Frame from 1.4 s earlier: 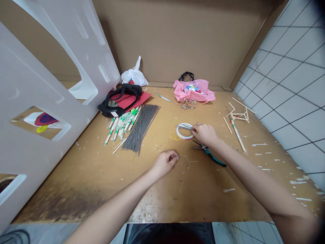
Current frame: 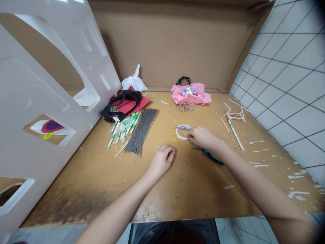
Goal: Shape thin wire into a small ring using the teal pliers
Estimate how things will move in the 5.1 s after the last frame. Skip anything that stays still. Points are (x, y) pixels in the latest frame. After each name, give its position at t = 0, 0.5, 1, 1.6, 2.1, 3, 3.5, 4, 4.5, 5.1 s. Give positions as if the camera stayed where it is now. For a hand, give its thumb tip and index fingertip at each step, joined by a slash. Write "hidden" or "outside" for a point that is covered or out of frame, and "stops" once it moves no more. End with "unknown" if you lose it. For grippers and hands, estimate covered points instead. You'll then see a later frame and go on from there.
teal-handled pliers: (208, 153) (208, 153) (208, 153) (208, 153) (208, 153) (208, 153) (208, 153) (205, 149) (206, 150) (197, 151)
left hand: (174, 152)/(176, 154) (181, 161)/(179, 163) (180, 160)/(179, 163) (181, 154)/(179, 157) (180, 152)/(178, 155) (177, 149)/(176, 151) (180, 153)/(177, 153) (178, 151)/(176, 153) (177, 152)/(174, 154) (177, 153)/(172, 156)
right hand: (192, 138)/(190, 141) (188, 159)/(188, 163) (185, 159)/(186, 163) (183, 156)/(184, 158) (182, 153)/(183, 155) (181, 153)/(182, 154) (187, 153)/(186, 152) (213, 158)/(206, 143) (213, 151)/(210, 142) (206, 150)/(202, 142)

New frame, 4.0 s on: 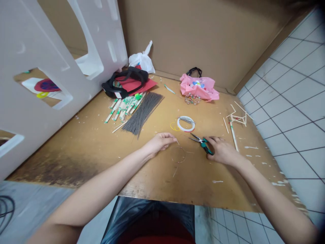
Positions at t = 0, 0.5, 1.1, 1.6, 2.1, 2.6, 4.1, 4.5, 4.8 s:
teal-handled pliers: (204, 143) (207, 143) (200, 142) (200, 142) (201, 145) (209, 141) (194, 141) stops
right hand: (209, 154)/(205, 138) (212, 147)/(210, 138) (206, 143)/(203, 136) (206, 144)/(202, 136) (211, 148)/(204, 145) (219, 145)/(210, 141) (202, 141)/(199, 135) (202, 140)/(198, 134) (202, 143)/(199, 137)

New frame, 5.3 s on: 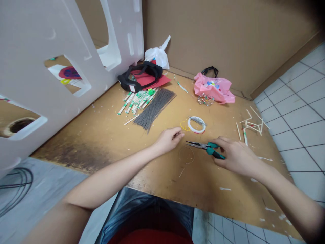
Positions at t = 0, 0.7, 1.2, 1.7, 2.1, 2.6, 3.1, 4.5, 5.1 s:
teal-handled pliers: (209, 148) (215, 147) (218, 142) stops
thin wire loop: (187, 155) (188, 154) (189, 157) (188, 155) (184, 161) (182, 163) (181, 163) (177, 167) (186, 164)
left hand: (184, 135)/(180, 140) (189, 142)/(185, 146) (192, 150)/(189, 152) (182, 151)/(180, 150) (181, 152)/(180, 152) (180, 152)/(179, 153) (181, 149)/(181, 150) (179, 158)/(178, 159) (183, 154)/(182, 156)
right hand: (217, 155)/(209, 145) (213, 153)/(214, 143) (195, 147)/(190, 148) (200, 144)/(197, 144) (197, 147)/(193, 148) (195, 149)/(191, 150) (194, 150)/(191, 151) (194, 152)/(189, 153) (194, 154)/(189, 155)

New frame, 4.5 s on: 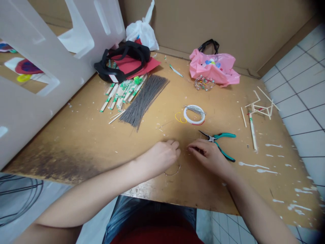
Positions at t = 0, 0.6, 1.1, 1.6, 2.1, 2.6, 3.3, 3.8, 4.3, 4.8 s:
thin wire loop: (173, 167) (182, 163) (183, 153) (188, 152) (187, 141) (186, 145) (188, 141) (187, 142) (188, 145) (187, 147)
left hand: (174, 156)/(174, 157) (178, 152)/(177, 154) (180, 152)/(179, 152) (190, 151)/(187, 155) (182, 131)/(180, 133) (180, 133)/(182, 136) (186, 139)/(183, 142) (185, 137)/(182, 140) (186, 136)/(184, 139) (189, 141)/(187, 143)
right hand: (191, 149)/(186, 150) (190, 152)/(185, 153) (193, 150)/(189, 151) (193, 148)/(189, 148) (187, 157)/(183, 143) (188, 147)/(183, 145) (194, 142)/(196, 146) (197, 143)/(192, 144) (197, 142)/(196, 147) (194, 146)/(192, 152)

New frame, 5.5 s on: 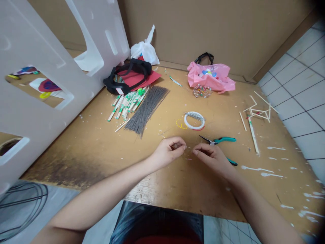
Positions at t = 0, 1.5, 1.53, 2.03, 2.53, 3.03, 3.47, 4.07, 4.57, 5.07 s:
teal-handled pliers: (217, 142) (217, 142) (217, 142) (217, 142) (217, 142) (214, 147) (219, 141) (220, 155) (207, 158) (207, 157)
thin wire loop: (188, 152) (185, 156) (185, 156) (186, 156) (180, 154) (176, 151) (175, 152) stops
left hand: (187, 148)/(185, 151) (183, 138)/(185, 143) (183, 138)/(185, 144) (184, 139)/(188, 142) (181, 140)/(185, 141) (179, 137)/(182, 139) stops
right hand: (194, 151)/(193, 156) (192, 148)/(188, 147) (192, 149)/(188, 147) (189, 150)/(184, 150) (186, 153)/(184, 149) (221, 159)/(219, 140) (226, 148)/(224, 140) (227, 164)/(218, 154) (215, 165)/(209, 157) (215, 164)/(208, 156)

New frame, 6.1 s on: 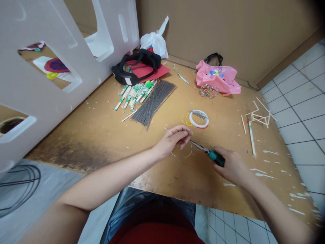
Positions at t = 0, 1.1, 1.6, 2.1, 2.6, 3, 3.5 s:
teal-handled pliers: (212, 155) (211, 156) (209, 153) (209, 152) (211, 143) (216, 140) (211, 139)
thin wire loop: (182, 147) (183, 146) (182, 146) (181, 143) (188, 133) (185, 123) (183, 133)
left hand: (189, 133)/(191, 135) (188, 132)/(191, 135) (187, 132)/(190, 134) (187, 131)/(190, 133) (187, 132)/(193, 123) (185, 129)/(192, 120) (186, 135)/(194, 126)
right hand: (215, 161)/(210, 155) (214, 163)/(208, 158) (213, 160)/(206, 151) (212, 158)/(206, 153) (213, 149)/(207, 144) (218, 147)/(212, 138) (215, 146)/(211, 140)

